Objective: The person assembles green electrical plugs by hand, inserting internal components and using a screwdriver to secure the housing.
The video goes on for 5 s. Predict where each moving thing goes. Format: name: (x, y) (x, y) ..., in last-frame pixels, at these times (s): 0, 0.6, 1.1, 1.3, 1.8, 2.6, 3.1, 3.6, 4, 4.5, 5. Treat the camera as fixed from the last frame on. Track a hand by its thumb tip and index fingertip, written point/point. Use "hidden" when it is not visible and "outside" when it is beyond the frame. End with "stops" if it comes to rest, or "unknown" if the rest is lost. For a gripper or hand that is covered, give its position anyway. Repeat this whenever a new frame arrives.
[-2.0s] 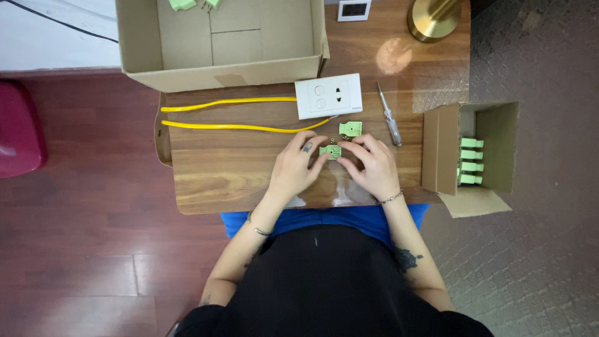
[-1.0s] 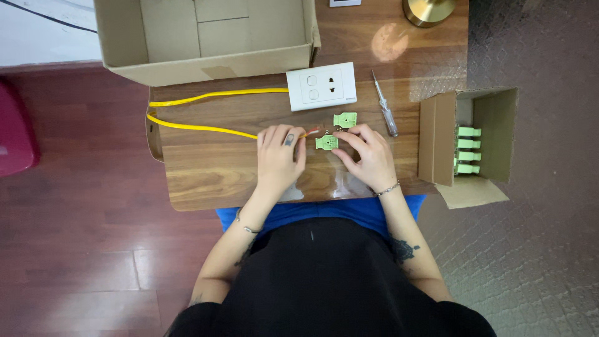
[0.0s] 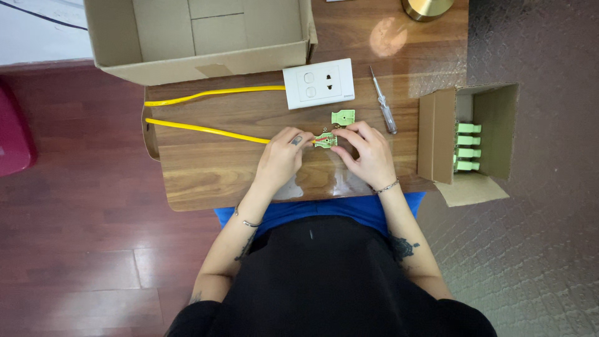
right hand: (334, 146)/(334, 132) (334, 145)/(336, 132) (346, 138)/(347, 136) (344, 137)/(346, 135) (342, 139)/(342, 139) (339, 143)/(337, 142) (349, 130)/(349, 129) (345, 132)/(344, 132) (341, 134)/(341, 134) (333, 139)/(335, 136) (333, 140)/(335, 135)

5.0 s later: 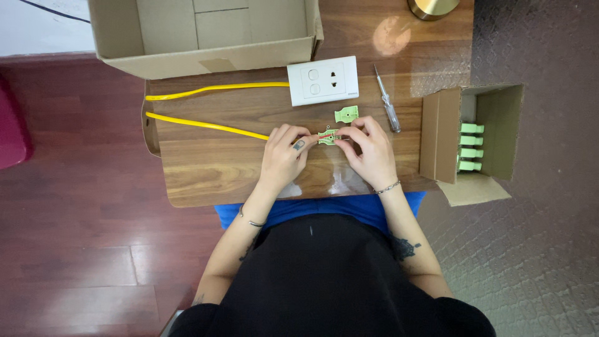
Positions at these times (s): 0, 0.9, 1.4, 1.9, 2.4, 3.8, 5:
green plug housing cover: (347, 114) (344, 117) (350, 114) (347, 114) (345, 118) (328, 142) (331, 139)
left hand: (314, 139)/(316, 140) (312, 139)/(317, 140) (312, 138)/(317, 139) (313, 138)/(317, 139) (314, 138)/(317, 139) (325, 146)/(324, 134) (325, 147)/(325, 149)
right hand: (336, 139)/(339, 133) (351, 124)/(345, 114) (356, 117)/(354, 105) (348, 121)/(354, 104) (345, 126)/(350, 109) (332, 147)/(334, 142) (334, 146)/(334, 134)

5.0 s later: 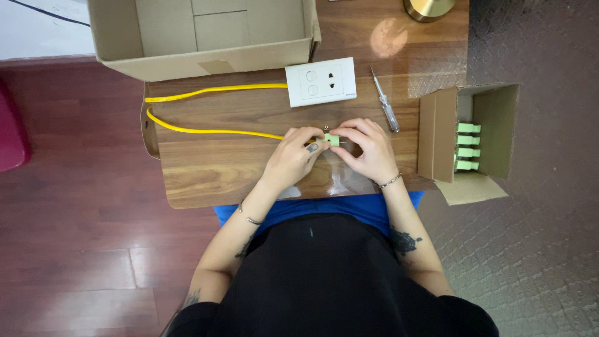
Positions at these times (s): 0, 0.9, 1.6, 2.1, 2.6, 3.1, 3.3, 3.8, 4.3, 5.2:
green plug housing base: (329, 141) (327, 142) (327, 141) (327, 141) (332, 141) (333, 140) (332, 141) (330, 143) (332, 146) (317, 120)
green plug housing cover: (329, 139) (327, 140) (327, 140) (327, 140) (332, 140) (333, 140) (332, 140) (330, 142) (332, 143) (316, 120)
small metal nut: (326, 127) hidden (313, 127) (314, 128) (328, 138) hidden hidden hidden hidden hidden
left hand: (323, 147)/(323, 149) (316, 130)/(319, 131) (310, 130)/(310, 125) (311, 129)/(308, 128) (325, 144)/(322, 143) (327, 146)/(324, 141) (326, 147)/(324, 142) (322, 148)/(327, 143) (321, 149)/(325, 145) (312, 130)/(313, 120)
right hand: (332, 146)/(333, 134) (331, 147)/(331, 133) (331, 147)/(331, 133) (331, 147)/(331, 133) (332, 147)/(332, 133) (332, 147)/(332, 133) (332, 146)/(332, 133) (333, 149)/(331, 135) (333, 152)/(334, 134) (338, 130)/(339, 127)

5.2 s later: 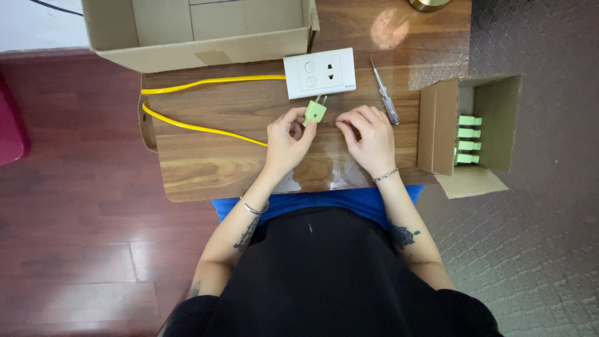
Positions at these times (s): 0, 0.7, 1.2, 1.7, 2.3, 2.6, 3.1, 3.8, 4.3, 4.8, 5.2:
clear-handled screwdriver: (384, 93) (384, 93) (384, 93) (384, 93) (383, 91) (384, 96) (359, 130) (347, 135) (348, 132) stops
right hand: (337, 123)/(338, 120) (327, 118)/(328, 119) (322, 112)/(322, 114) (322, 115)/(322, 115) (378, 106)/(394, 101) (384, 110)/(396, 109) (368, 142)/(370, 136) (355, 145)/(356, 140) (359, 137)/(358, 131) (356, 140)/(364, 124) (357, 135)/(361, 122)

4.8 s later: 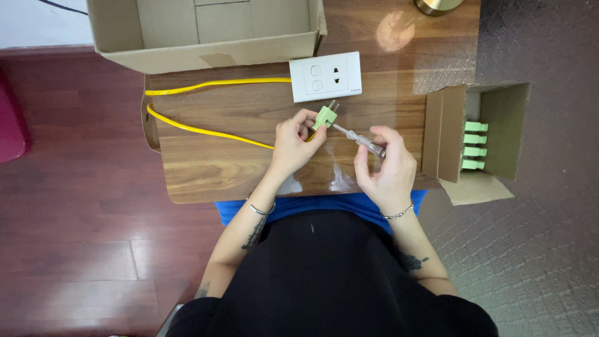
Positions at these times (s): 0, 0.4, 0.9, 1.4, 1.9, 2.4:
right hand: (363, 146)/(371, 130) (364, 142)/(368, 128) (363, 143)/(364, 140) (363, 146)/(365, 141) (359, 145)/(364, 133) (359, 141)/(369, 143)

